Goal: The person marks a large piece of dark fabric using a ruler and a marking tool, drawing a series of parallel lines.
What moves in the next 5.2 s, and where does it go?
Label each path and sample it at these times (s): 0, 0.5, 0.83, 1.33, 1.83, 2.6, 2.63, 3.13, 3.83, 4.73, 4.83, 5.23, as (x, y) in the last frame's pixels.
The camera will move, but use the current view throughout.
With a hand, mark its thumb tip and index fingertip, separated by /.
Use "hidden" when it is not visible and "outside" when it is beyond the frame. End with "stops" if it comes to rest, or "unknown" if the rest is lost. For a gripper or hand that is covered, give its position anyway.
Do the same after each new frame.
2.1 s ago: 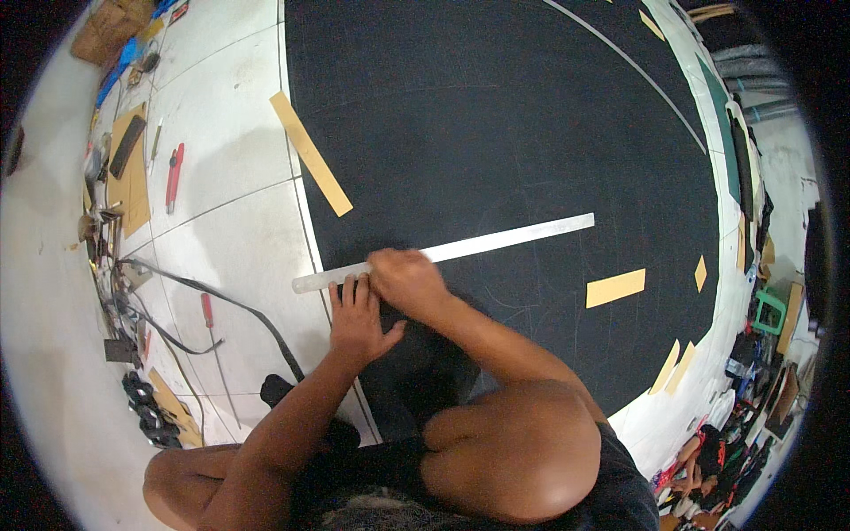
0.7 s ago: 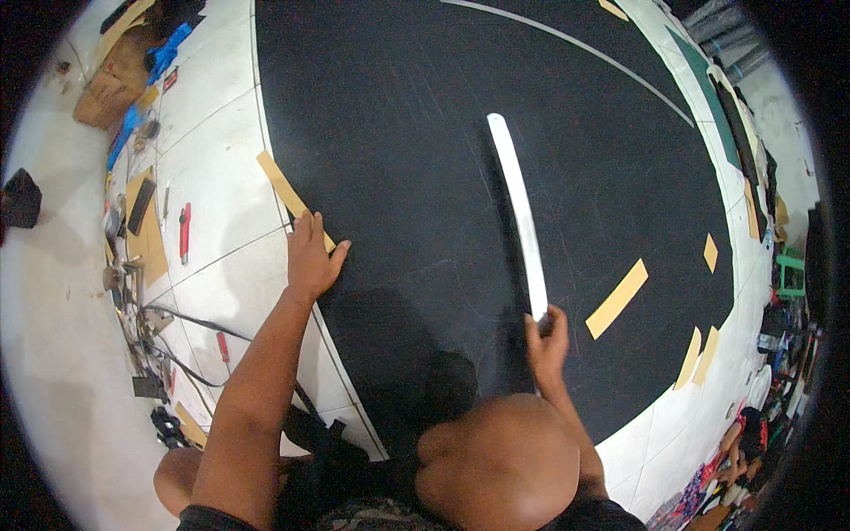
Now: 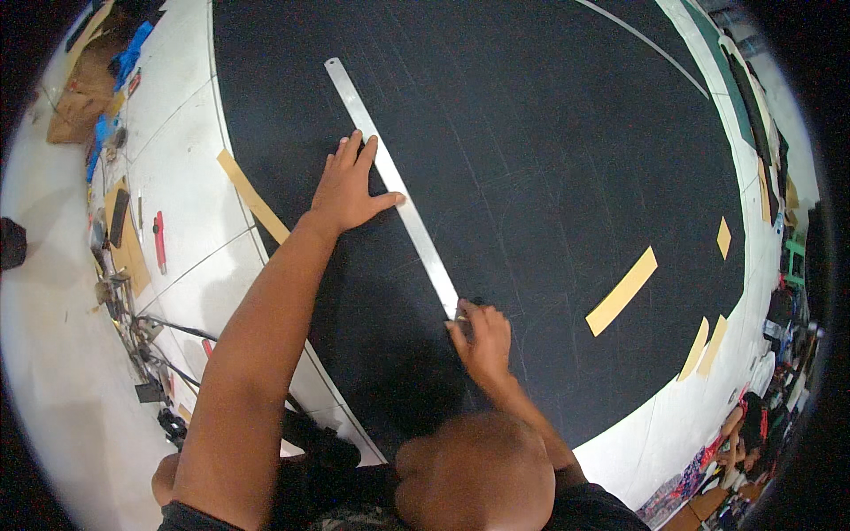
thin gold marking pen: (458, 320) (448, 326) (449, 328) (449, 328) (452, 329) (455, 327) (455, 328) (456, 327) (458, 328) (456, 327) (457, 328) (426, 233)
right hand: (451, 327)/(463, 305) (437, 330)/(447, 307) (436, 330)/(448, 307) (438, 328)/(449, 307) (438, 328)/(450, 308) (443, 327)/(454, 307) (443, 327)/(454, 307) (442, 327)/(454, 306) (442, 327)/(453, 307) (442, 326)/(453, 306) (442, 326)/(454, 306) (476, 260)/(471, 252)

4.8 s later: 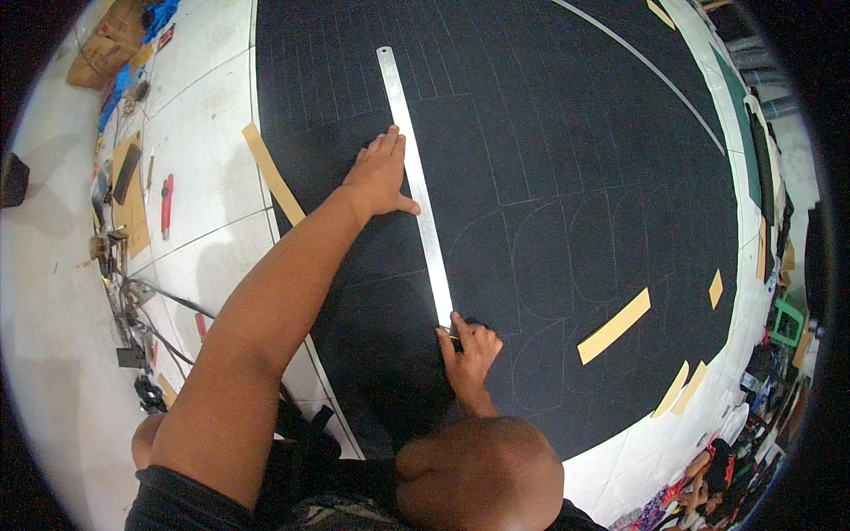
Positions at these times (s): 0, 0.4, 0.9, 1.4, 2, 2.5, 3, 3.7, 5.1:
long yellow cardboard strip template: (274, 179) (274, 179) (274, 179) (274, 179) (274, 179) (274, 179) (274, 179) (280, 191) (355, 265)
thin gold marking pen: (454, 337) (441, 242) (416, 106) (420, 122) (443, 242) (539, 224) (645, 456) hidden hidden
right hand: (439, 334)/(454, 316) (487, 276)/(482, 268) (420, 105)/(419, 102) (421, 124)/(420, 119) (446, 247)/(444, 237) (536, 213)/(521, 195) (606, 495)/(561, 479) outside (371, 289)/(399, 234)

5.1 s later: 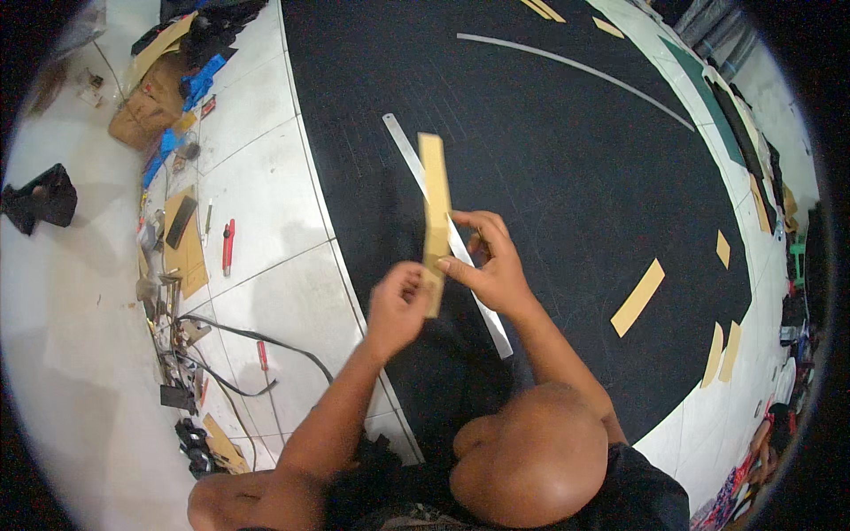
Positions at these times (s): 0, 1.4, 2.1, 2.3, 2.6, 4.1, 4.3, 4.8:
short steel ruler: (453, 239) (444, 224) (431, 193) stops
long yellow cardboard strip template: (436, 223) (515, 320) (449, 179) (441, 179) (440, 181) (495, 298) stops
thin gold marking pen: hidden (521, 311) (455, 167) (445, 168) (446, 172) (506, 296) (501, 297) (499, 296)
left hand: (425, 284)/(422, 271) (456, 259)/(427, 202) (440, 232)/(414, 169) stops
right hand: (440, 263)/(454, 223) (513, 319)/(520, 303) (449, 177)/(453, 172) (441, 175)/(446, 170) (441, 177)/(445, 171) (497, 296)/(499, 287) stops

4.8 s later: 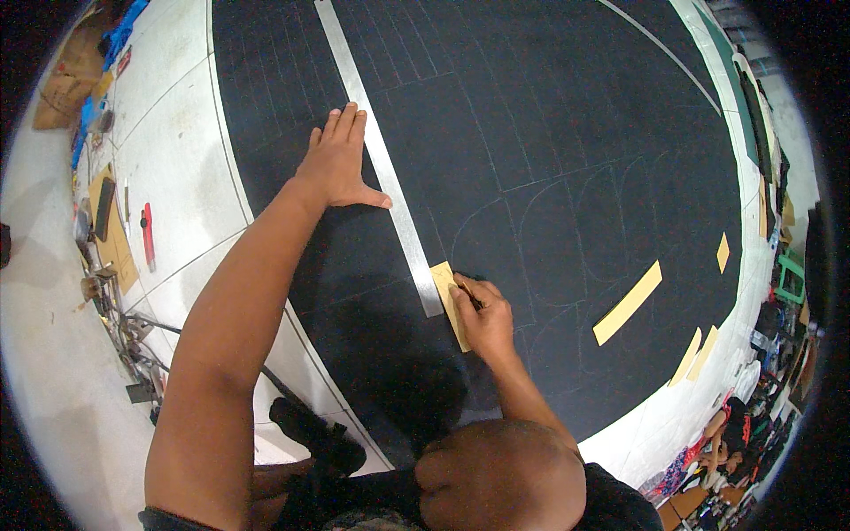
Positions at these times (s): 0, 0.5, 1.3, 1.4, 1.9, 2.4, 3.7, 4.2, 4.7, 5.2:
short steel ruler: (380, 155) (382, 155) (381, 149) (381, 150) (387, 148) (386, 152) (363, 150) (370, 151) (364, 149) (375, 146)
long yellow cardboard strip template: (452, 307) (471, 299) (492, 293) (492, 293) (492, 293) (492, 293) (485, 291) (599, 140) (468, 162) (491, 120)
thin gold marking pen: (465, 289) (486, 284) (381, 94) (382, 94) (426, 232) (435, 260) (508, 290) (503, 234) (494, 167) (530, 110)
left hand: (384, 205)/(360, 110) (388, 204)/(363, 110) (387, 208)/(365, 115) (388, 209)/(365, 115) (392, 203)/(368, 111) (389, 206)/(365, 111) (380, 223)/(357, 132) (391, 227)/(366, 136) (381, 225)/(356, 132) (386, 213)/(359, 119)
right hand: (456, 291)/(459, 277) (477, 285)/(481, 273) (383, 93)/(382, 89) (381, 94)/(381, 91) (439, 243)/(426, 229) (441, 266)/(434, 256) (485, 298)/(508, 292) (602, 176)/(607, 152) (481, 164)/(492, 157) (517, 102)/(517, 100)

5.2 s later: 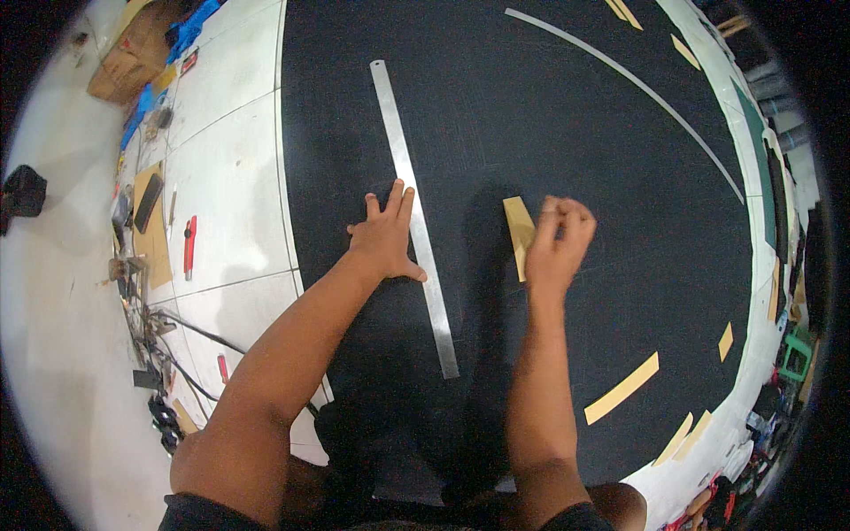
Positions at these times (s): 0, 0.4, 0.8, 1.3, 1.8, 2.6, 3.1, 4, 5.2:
short steel ruler: (418, 222) (416, 219) (419, 217) (419, 217) (418, 219) (372, 267) stops
thin gold marking pen: (560, 214) (539, 186) (435, 164) (429, 167) (476, 171) (483, 178) (466, 186) (423, 195) (376, 204)
left hand: (418, 283)/(408, 191) (414, 277)/(408, 185) (415, 275)/(411, 182) (416, 272)/(413, 181) (415, 275)/(407, 184) (292, 403)/(286, 369) (355, 437)/(346, 421) stops
right hand: (551, 207)/(551, 202) (549, 182)/(534, 174) (439, 163)/(438, 156) (432, 169)/(431, 163) (476, 165)/(466, 163) (477, 183)/(498, 151) (461, 193)/(476, 161) (421, 199)/(426, 167) (381, 211)/(378, 179)

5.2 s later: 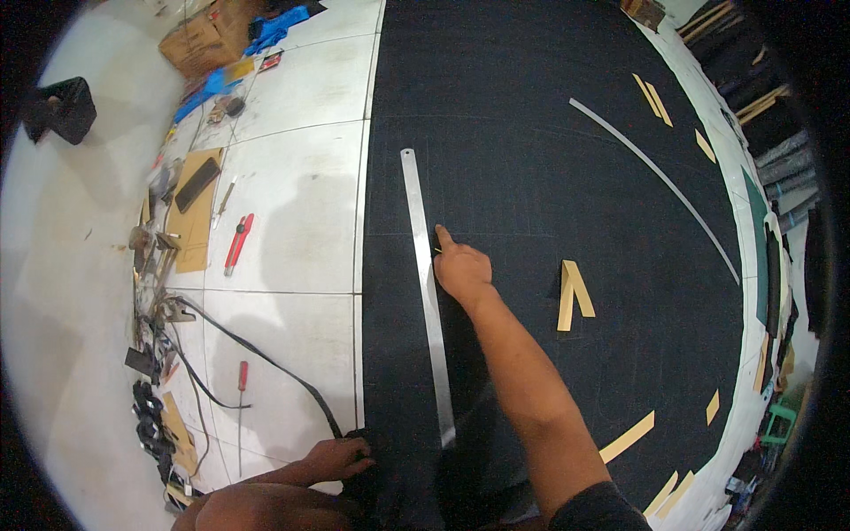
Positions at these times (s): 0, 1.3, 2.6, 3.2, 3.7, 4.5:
short steel ruler: (430, 304) (430, 304) (435, 306) (467, 294) stops
long yellow cardboard strip template: (572, 292) (572, 292) (554, 302) (496, 309) (475, 282) (478, 282)
thin gold marking pen: (437, 251) (399, 254) (567, 298) (515, 284) (490, 263) (492, 261)
left hand: (373, 464)/(362, 455) (372, 461)/(366, 455) (436, 328)/(424, 256) (459, 317)/(456, 246) stops
right hand: (442, 258)/(443, 228) (402, 258)/(401, 230) (549, 303)/(566, 298) (505, 284)/(510, 278) (481, 261)/(489, 256) (483, 260)/(488, 257)

